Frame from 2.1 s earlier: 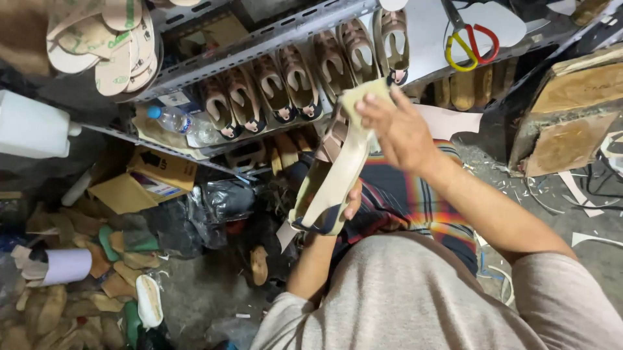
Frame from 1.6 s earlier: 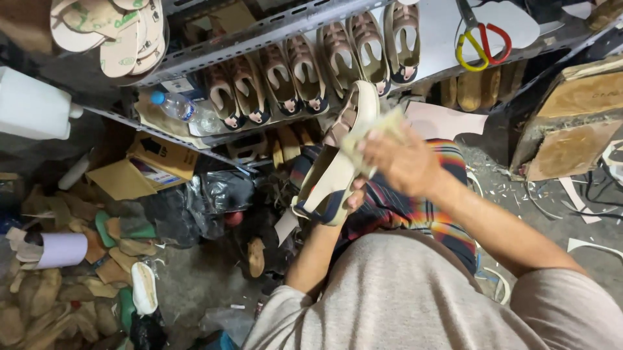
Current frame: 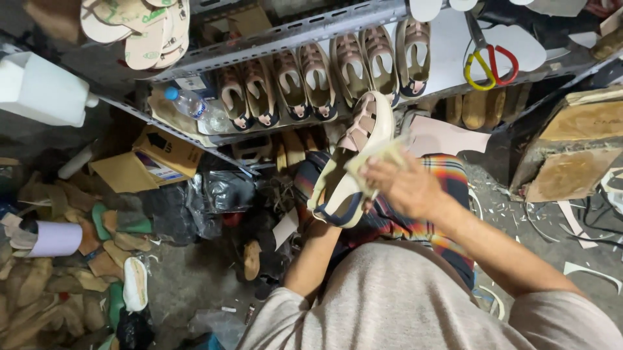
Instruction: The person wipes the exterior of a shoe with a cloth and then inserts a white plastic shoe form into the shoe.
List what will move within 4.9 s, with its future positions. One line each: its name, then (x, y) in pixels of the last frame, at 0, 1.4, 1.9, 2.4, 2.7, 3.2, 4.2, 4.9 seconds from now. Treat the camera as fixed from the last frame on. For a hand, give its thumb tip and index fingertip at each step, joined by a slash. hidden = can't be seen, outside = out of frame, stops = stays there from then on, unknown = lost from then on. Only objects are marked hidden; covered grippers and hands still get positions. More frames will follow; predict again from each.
pink and cream strappy shoe: (352, 160) (355, 163) (360, 166) (359, 161) (364, 157) (387, 170) (379, 175) (367, 173)
beige wiping cloth: (376, 161) (388, 146) (397, 127) (391, 130) (395, 128) (420, 120) (403, 123) (421, 130)
left hand: (319, 181)/(351, 184) (321, 188)/(349, 184) (313, 184)/(338, 177) (353, 149)/(376, 141) (351, 149)/(371, 140) (370, 170)/(373, 149) (366, 158)/(385, 165) (357, 165)/(387, 177)
right hand: (388, 184)/(371, 172) (394, 170)/(383, 159) (406, 142)/(396, 137) (398, 142)/(389, 138) (404, 142)/(397, 141) (438, 116)/(429, 112) (402, 155)/(395, 146) (440, 134)/(428, 124)

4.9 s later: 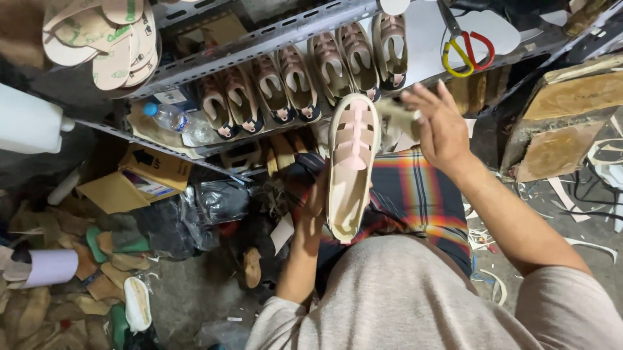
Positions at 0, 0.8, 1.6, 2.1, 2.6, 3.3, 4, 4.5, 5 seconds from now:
pink and cream strappy shoe: (351, 165) (357, 167) (349, 163) (351, 166) (351, 167) (345, 158) (335, 142) (322, 122) (323, 115)
beige wiping cloth: (399, 117) (378, 98) (366, 103) (365, 112) (363, 130) (373, 134) (391, 140) (374, 176) (364, 155)
left hand: (341, 159)/(371, 167) (332, 153)/(363, 156) (283, 181)/(300, 174) (301, 159)/(312, 149) (334, 144)/(351, 155) (330, 147)/(344, 153) (322, 134)/(339, 133) (308, 126)/(325, 119) (307, 124)/(304, 112)
right hand: (418, 119)/(405, 110) (385, 123)/(372, 117) (372, 129)/(359, 124) (373, 142)/(358, 133) (373, 161)/(358, 151) (383, 161)/(367, 152) (404, 142)/(393, 141) (393, 173)/(382, 170) (382, 168)/(372, 168)

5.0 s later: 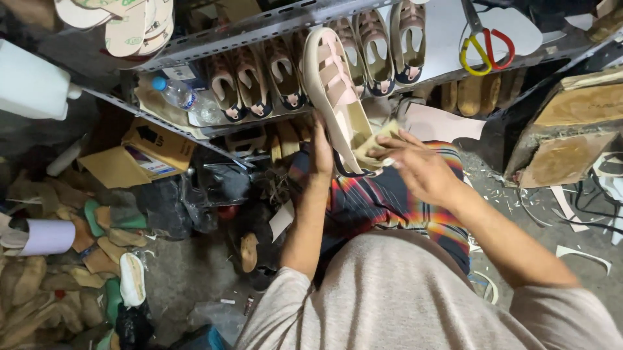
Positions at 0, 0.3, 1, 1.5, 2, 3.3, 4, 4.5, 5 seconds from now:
pink and cream strappy shoe: (338, 102) (332, 103) (341, 125) (359, 167) (360, 171) (346, 167) (347, 176) stops
beige wiping cloth: (378, 146) (416, 159) (401, 134) (434, 167) (462, 52) (436, 52) stops
left hand: (320, 110)/(318, 98) (310, 118)/(305, 108) (264, 142)/(281, 117) (301, 159)/(318, 159) (313, 177)/(320, 170) (305, 172)/(302, 161) (321, 159)/(322, 151) (321, 157)/(322, 150) (302, 154)/(303, 148)
right hand: (396, 160)/(385, 159) (438, 147)/(427, 146) (410, 164)/(408, 158) (448, 152)/(443, 152) (481, 52)/(476, 51) outside (390, 153)/(392, 142) (366, 179)/(360, 160) (372, 178)/(368, 161)

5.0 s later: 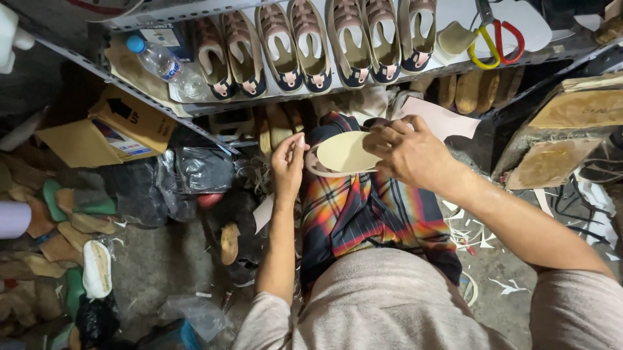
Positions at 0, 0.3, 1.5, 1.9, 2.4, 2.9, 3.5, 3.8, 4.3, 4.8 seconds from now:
pink and cream strappy shoe: (355, 163) (355, 163) (358, 153) (362, 152) (362, 154) (369, 151) stops
cream insole insert: (360, 152) (365, 148) (368, 155) (372, 154) (374, 156) (389, 153) (394, 154) stops
left hand: (301, 139)/(302, 133) (301, 145)/(298, 137) (315, 156)/(309, 144) (317, 157)/(311, 145) (319, 158)/(312, 145) (390, 183)/(387, 169) (390, 163)/(385, 163) (382, 159)/(378, 161) (379, 159)/(377, 164) (376, 158)/(375, 160)
right hand: (377, 170)/(374, 151) (387, 167)/(393, 157) (369, 160)/(372, 163) (392, 167)/(393, 178) (400, 166)/(402, 173) (416, 141)/(423, 128) (416, 141)/(421, 134) (413, 135)/(418, 131) (413, 147)/(419, 136) (410, 139)/(414, 130)

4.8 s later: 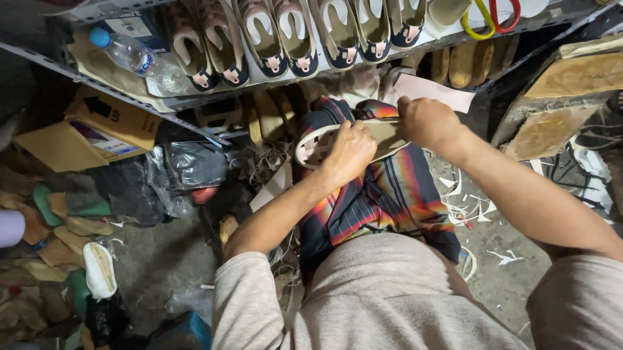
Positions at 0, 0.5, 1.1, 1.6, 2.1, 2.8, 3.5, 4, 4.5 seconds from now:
pink and cream strappy shoe: (360, 140) (362, 142) (361, 143) (359, 141) (360, 142) (360, 143) (363, 142) (366, 153) (380, 140)
left hand: (368, 146)/(367, 148) (374, 153)/(372, 152) (371, 177)/(361, 162) (374, 162)/(362, 158) (376, 150)/(371, 156) (374, 149)/(374, 152) (332, 126)/(335, 116) (311, 167)/(320, 143) (327, 148)/(325, 130)
right hand: (402, 124)/(406, 115) (421, 160)/(428, 163) (417, 156)/(428, 169) (421, 153)/(430, 165) (422, 145)/(430, 156) (422, 157)/(428, 163) (423, 154)/(427, 151) (420, 146)/(424, 136) (388, 180)/(386, 166)

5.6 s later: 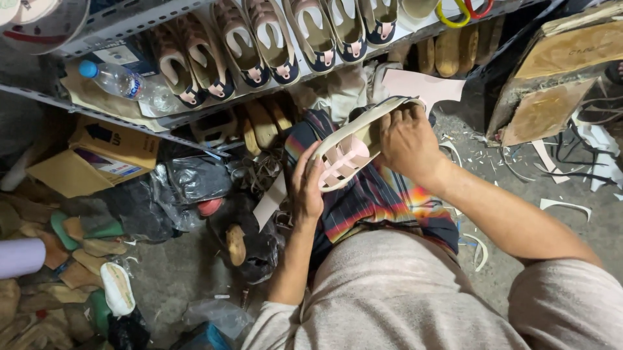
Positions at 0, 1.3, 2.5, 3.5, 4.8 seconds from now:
pink and cream strappy shoe: (366, 142) (346, 140) (347, 139) (332, 123) (345, 134)
cream insole insert: (374, 136) (353, 136) (351, 134) (349, 115) (352, 131)
left hand: (318, 158)/(317, 142) (292, 143)/(295, 126) (287, 139)/(295, 129) (273, 129)/(281, 112) (294, 132)/(301, 114)
right hand: (377, 162)/(390, 121) (375, 141)/(379, 146) (355, 148)/(359, 136) (414, 89)/(404, 72) (356, 139)/(352, 104)

